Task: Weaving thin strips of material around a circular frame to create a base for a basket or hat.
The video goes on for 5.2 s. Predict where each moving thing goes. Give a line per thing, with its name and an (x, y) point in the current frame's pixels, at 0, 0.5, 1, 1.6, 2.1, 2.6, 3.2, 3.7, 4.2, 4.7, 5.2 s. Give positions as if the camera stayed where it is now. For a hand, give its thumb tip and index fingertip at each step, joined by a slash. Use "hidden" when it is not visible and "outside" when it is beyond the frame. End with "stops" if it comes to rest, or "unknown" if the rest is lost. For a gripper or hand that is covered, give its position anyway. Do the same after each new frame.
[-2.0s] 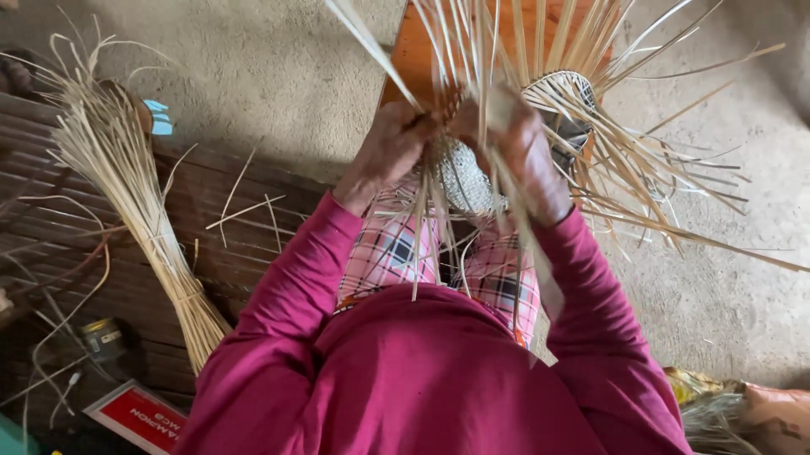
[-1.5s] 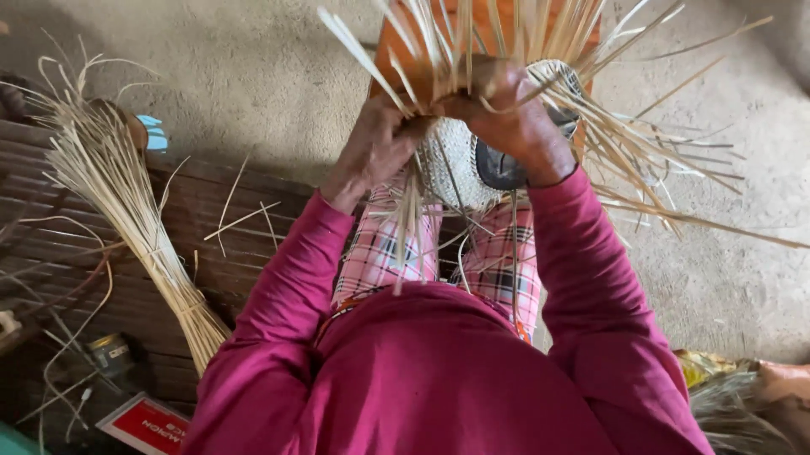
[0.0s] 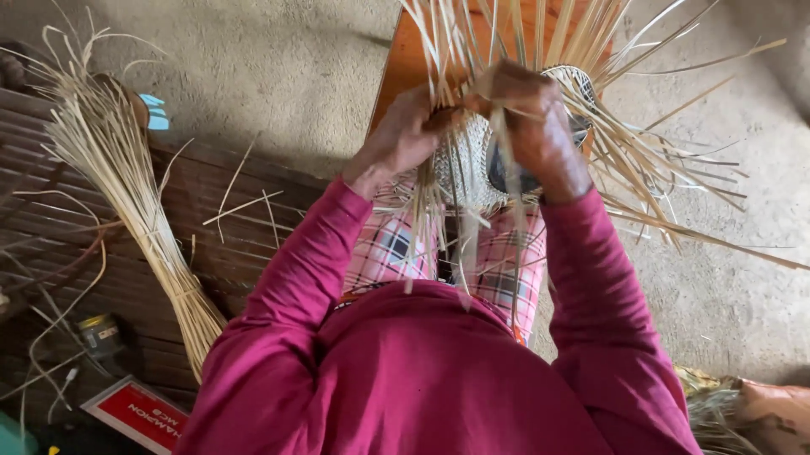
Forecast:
left hand: (451, 121)/(452, 121) (460, 111)/(461, 110) (472, 103)/(475, 89) (470, 116)/(474, 114) (472, 108)/(465, 103) (467, 98)/(456, 110) (473, 104)/(470, 107) (476, 105)/(483, 91) (485, 105)/(482, 86) (485, 106)/(483, 81) (482, 79)/(485, 83)
right hand: (479, 89)/(485, 108) (472, 112)/(479, 120) (476, 93)/(481, 85) (484, 84)/(480, 99) (496, 99)/(491, 109) (491, 101)/(492, 104) (496, 92)/(506, 100) (487, 70)/(501, 76) (511, 91)/(508, 108) (502, 82)/(509, 85) (504, 121)/(518, 117)

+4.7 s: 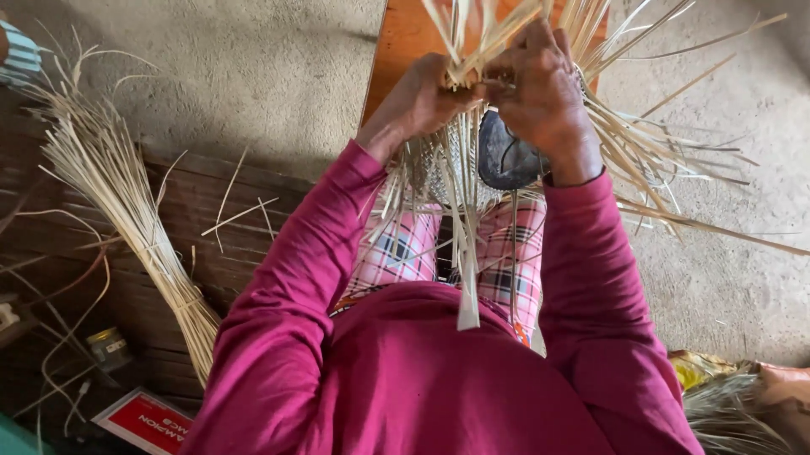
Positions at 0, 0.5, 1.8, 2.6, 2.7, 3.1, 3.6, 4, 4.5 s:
partly woven basket on a dark form: (491, 142) (491, 137) (499, 144) (483, 138) (507, 132) (492, 134) (483, 128) (473, 131) (472, 140)
left hand: (473, 104)/(470, 79) (468, 77)/(471, 81) (483, 90)/(488, 84) (487, 92)/(471, 75) (473, 109)/(479, 91) (402, 102)/(389, 108) (403, 132)/(385, 141) (400, 127)/(405, 141) (403, 125)/(400, 144)
right hand: (487, 80)/(494, 82) (489, 118)/(503, 114) (504, 96)/(503, 93) (472, 86)/(462, 103) (419, 114)/(407, 130) (388, 164)/(377, 169) (370, 168)/(366, 180) (484, 111)/(473, 88) (415, 114)/(414, 111)

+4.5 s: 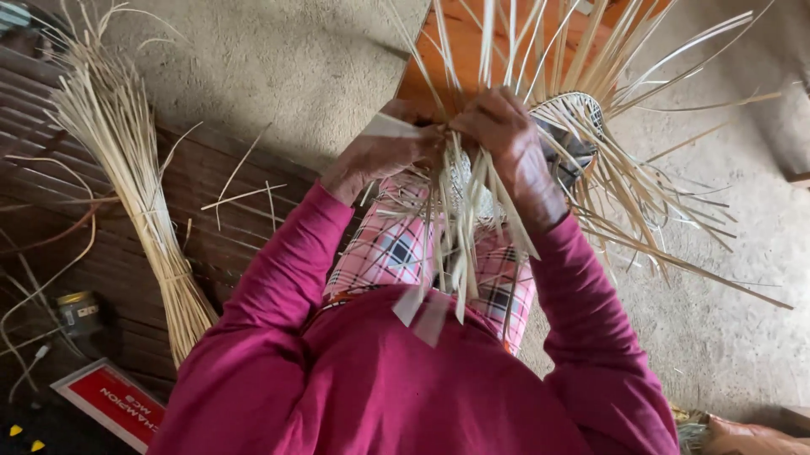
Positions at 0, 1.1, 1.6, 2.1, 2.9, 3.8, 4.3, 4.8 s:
left hand: (442, 136)/(435, 154) (447, 129)/(448, 126) (446, 124)/(455, 126) (455, 120)/(449, 140) (470, 124)/(469, 117) (467, 109)/(459, 121) (481, 120)/(479, 128) (490, 122)/(490, 121)
right hand: (455, 127)/(455, 124) (484, 99)/(482, 104) (458, 132)/(459, 126) (469, 123)/(472, 129) (481, 106)/(489, 107) (486, 122)/(489, 132) (497, 108)/(504, 122) (495, 107)/(502, 91)

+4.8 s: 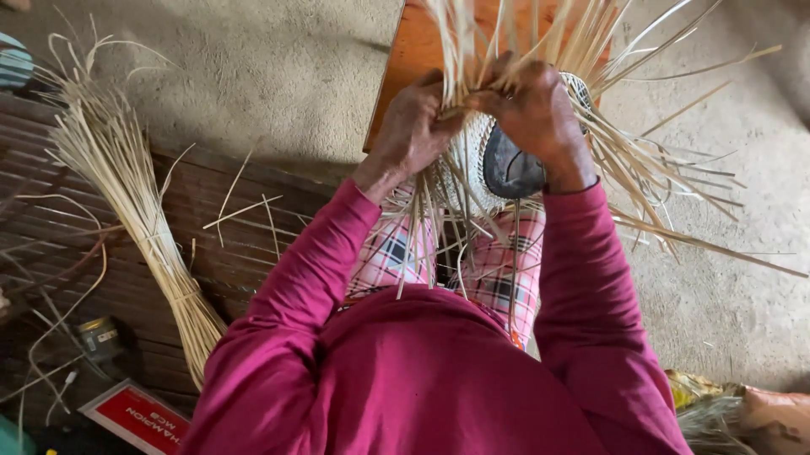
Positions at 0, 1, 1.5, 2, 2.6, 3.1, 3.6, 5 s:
left hand: (467, 109)/(468, 108) (470, 109)/(466, 108) (469, 105)/(460, 109) (476, 103)/(462, 107) (482, 113)/(485, 111) (488, 116)/(483, 112) (474, 103)/(478, 106) (470, 99)/(471, 94)
right hand: (470, 94)/(475, 76) (487, 93)/(487, 107) (484, 102)/(486, 115) (484, 86)/(499, 83) (494, 79)/(502, 87) (504, 94)/(506, 92) (502, 115)/(500, 128) (515, 154)/(505, 149)

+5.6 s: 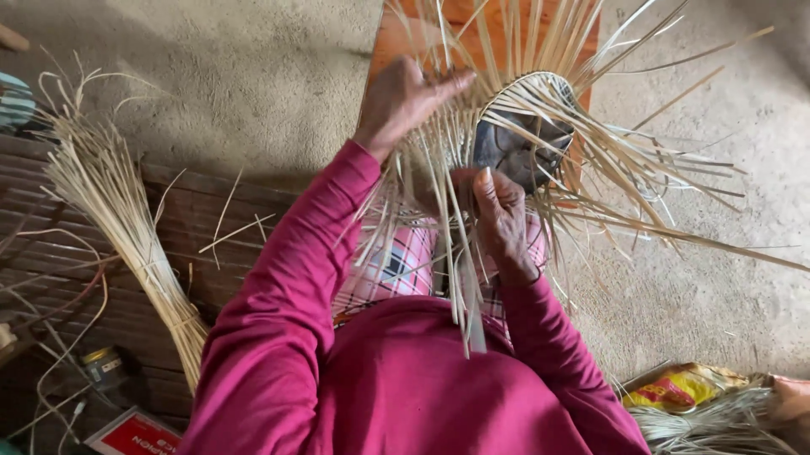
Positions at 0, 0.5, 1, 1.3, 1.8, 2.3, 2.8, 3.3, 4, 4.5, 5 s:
tied bundle of straw strips: (132, 235) (132, 235) (132, 235) (132, 235) (132, 235) (149, 251) (183, 233) (144, 257) (146, 278) stops
single straw strip: hidden hidden hidden hidden hidden hidden hidden (403, 351) (498, 313) (489, 172) (489, 104)
left hand: (462, 81)/(423, 90) (433, 87)/(428, 80) (426, 109)/(391, 115) (404, 132)/(404, 165) (169, 312)/(109, 303) (135, 209)/(129, 191) (166, 201)/(148, 182) (171, 240)/(156, 247) (469, 327)/(496, 302) (303, 197)/(306, 197) (266, 162)/(264, 163)
right hand: (478, 176)/(457, 174) (441, 204)/(418, 205) (406, 219)/(405, 220) (408, 216)/(407, 214) (608, 182)/(588, 185) (351, 306)/(345, 292) (308, 281)/(306, 255) (521, 350)/(521, 359) (492, 332)/(497, 335) unknown

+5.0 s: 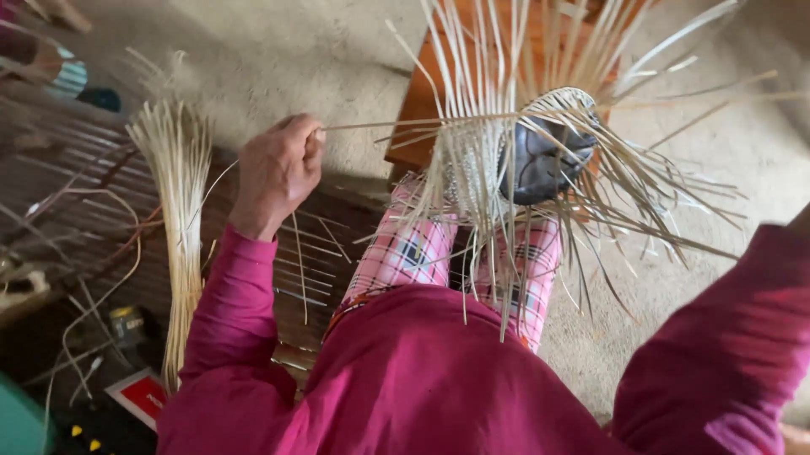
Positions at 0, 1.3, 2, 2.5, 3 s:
partly woven basket on a dark form: (516, 152) (510, 159) (517, 158) (524, 168) (532, 166)
left hand: (321, 136)/(318, 138) (456, 125)/(427, 136) (447, 143)/(452, 142) (457, 147)/(460, 147) (452, 127)/(462, 138)
right hand: (770, 152)/(759, 152) (492, 115)/(495, 118) (491, 117)/(502, 126) (559, 142)/(572, 104) (481, 127)/(479, 135)

